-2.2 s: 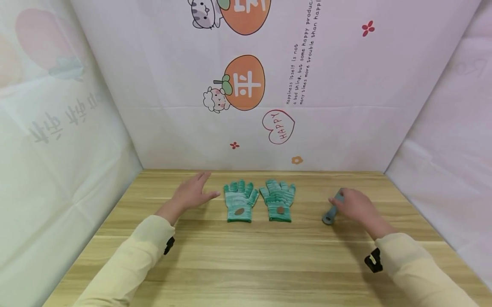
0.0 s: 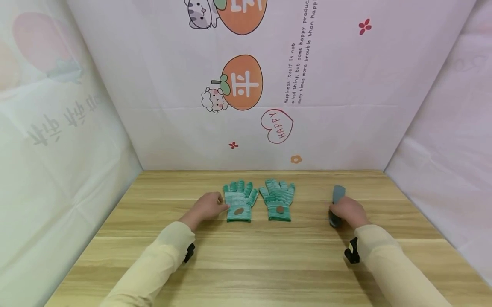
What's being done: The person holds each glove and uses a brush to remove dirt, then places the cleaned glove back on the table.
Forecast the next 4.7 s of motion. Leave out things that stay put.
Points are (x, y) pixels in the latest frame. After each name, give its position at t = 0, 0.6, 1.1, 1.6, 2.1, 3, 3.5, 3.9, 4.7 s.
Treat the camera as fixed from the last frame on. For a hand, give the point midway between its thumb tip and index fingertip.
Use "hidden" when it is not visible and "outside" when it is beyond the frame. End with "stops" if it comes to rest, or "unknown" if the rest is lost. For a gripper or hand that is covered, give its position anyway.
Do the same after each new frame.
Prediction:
gray-blue brush: (337, 205) (339, 205) (341, 205) (342, 204) (344, 202) (341, 197) (337, 193) (330, 190) (316, 188)
right hand: (341, 211) (344, 213) (346, 212) (347, 212) (347, 211) (344, 207) (341, 203) (336, 199) (322, 199)

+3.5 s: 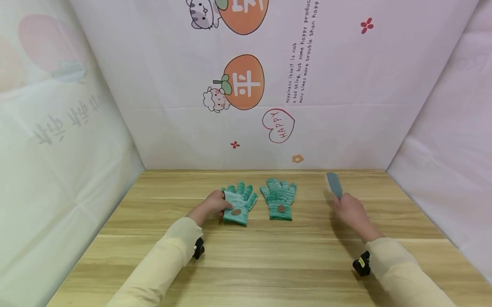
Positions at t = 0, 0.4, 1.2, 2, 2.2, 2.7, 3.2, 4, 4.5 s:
gray-blue brush: (338, 193) (332, 190) (317, 188) (297, 188) (291, 189) (274, 198) (262, 205) (262, 210) (264, 210)
brown dirt piece: (236, 212) (236, 212) (236, 212) (239, 204) (239, 203) (244, 201) hidden hidden hidden
left hand: (234, 207) (236, 205) (237, 207) (240, 199) (241, 199) stops
right hand: (342, 203) (337, 199) (323, 198) (305, 201) (300, 203) (284, 211) (273, 217) (275, 222) (279, 223)

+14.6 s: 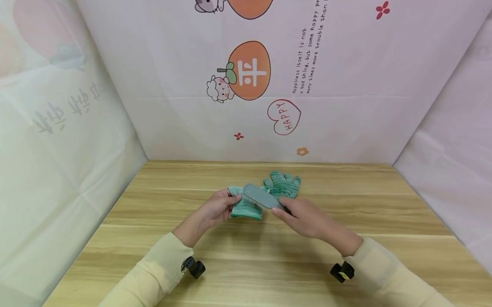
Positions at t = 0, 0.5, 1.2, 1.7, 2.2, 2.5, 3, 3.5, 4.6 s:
green knit glove: (245, 201) (245, 202) (241, 200) (240, 198) (238, 198) (238, 197) (237, 196) (236, 194) (233, 189)
gray-blue brush: (268, 200) (262, 198) (264, 201) (269, 205) (272, 208) (275, 207) (280, 202) (286, 198) (309, 193)
left hand: (248, 197) (248, 196) (243, 195) (239, 194) (239, 194) (238, 193) (238, 192) (237, 190) (233, 185)
right hand: (282, 214) (276, 211) (278, 214) (282, 218) (286, 221) (286, 217) (292, 215) (301, 213) (323, 208)

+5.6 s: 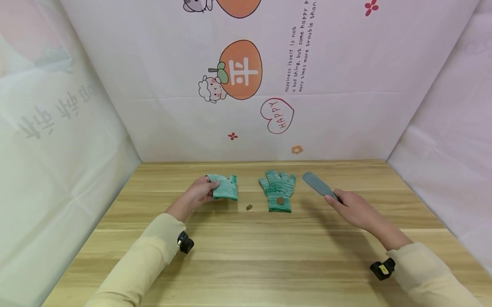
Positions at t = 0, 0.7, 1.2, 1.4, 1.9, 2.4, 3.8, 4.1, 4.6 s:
green knit glove: (224, 186) (225, 188) (223, 190) (222, 190) (222, 188) (220, 190) (218, 196) stops
left hand: (225, 182) (225, 185) (220, 188) (220, 187) (221, 184) (216, 190) (210, 190) (217, 186) (230, 182)

